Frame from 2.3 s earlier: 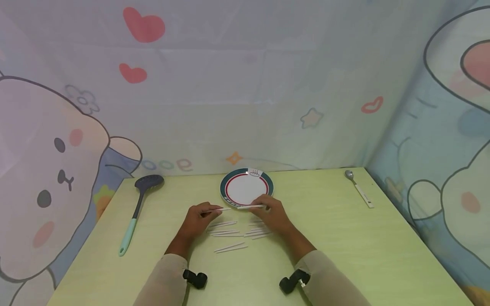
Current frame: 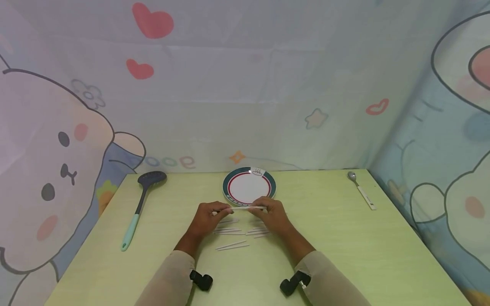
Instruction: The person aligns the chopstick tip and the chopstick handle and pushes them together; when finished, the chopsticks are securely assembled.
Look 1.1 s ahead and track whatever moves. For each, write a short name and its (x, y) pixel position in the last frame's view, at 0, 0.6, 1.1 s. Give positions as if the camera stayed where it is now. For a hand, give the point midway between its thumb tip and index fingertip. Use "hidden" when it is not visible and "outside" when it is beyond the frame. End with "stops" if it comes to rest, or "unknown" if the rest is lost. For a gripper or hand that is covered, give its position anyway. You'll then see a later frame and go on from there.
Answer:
right hand: (247, 205) (249, 206) (257, 203)

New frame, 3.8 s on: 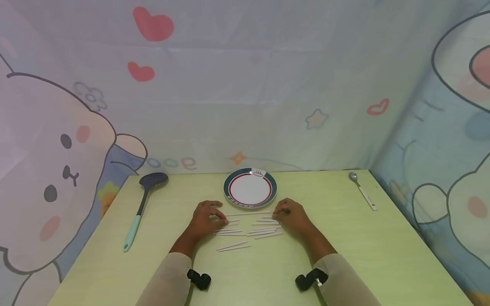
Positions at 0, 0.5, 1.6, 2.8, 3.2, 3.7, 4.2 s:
white chopstick tip: (228, 221) (228, 221) (228, 222) (229, 211) (227, 213) (231, 215) (231, 216)
white chopstick handle: (272, 218) (272, 217) (272, 217) (264, 209) (261, 212) (257, 214) (255, 214)
right hand: (271, 212) (271, 212) (272, 212) (258, 207) (254, 209) stops

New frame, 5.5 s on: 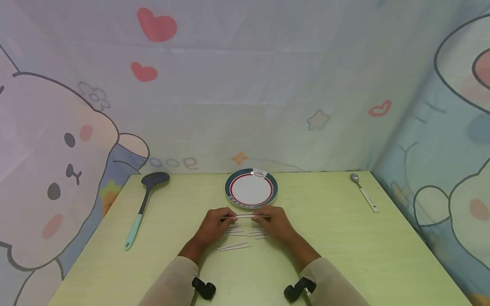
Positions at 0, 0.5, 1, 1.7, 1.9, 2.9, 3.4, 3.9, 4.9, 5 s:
left hand: (236, 214) (236, 213) (232, 213) (227, 214) (227, 214) (224, 213) (223, 212) (225, 216) stops
right hand: (250, 213) (249, 212) (261, 208) (266, 210) (266, 211) (267, 211) (267, 209) (267, 212) stops

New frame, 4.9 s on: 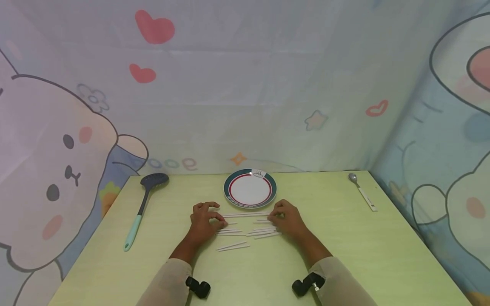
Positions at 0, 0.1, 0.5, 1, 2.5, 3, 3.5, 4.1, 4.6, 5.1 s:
white chopstick handle: (267, 220) (267, 220) (268, 221) (267, 222) (265, 212) (261, 212) (255, 215) stops
right hand: (266, 215) (267, 214) (266, 215) (267, 213) (265, 208) (257, 210) (250, 212) (248, 214) stops

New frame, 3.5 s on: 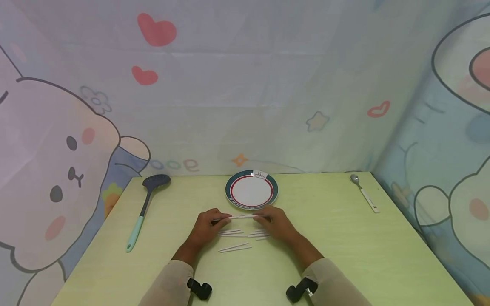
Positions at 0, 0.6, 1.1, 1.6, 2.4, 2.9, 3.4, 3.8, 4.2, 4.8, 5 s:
right hand: (252, 213) (250, 216) (248, 216) (248, 215) (246, 214) (262, 212) (267, 213) (268, 214) (268, 214) (266, 215) (265, 218)

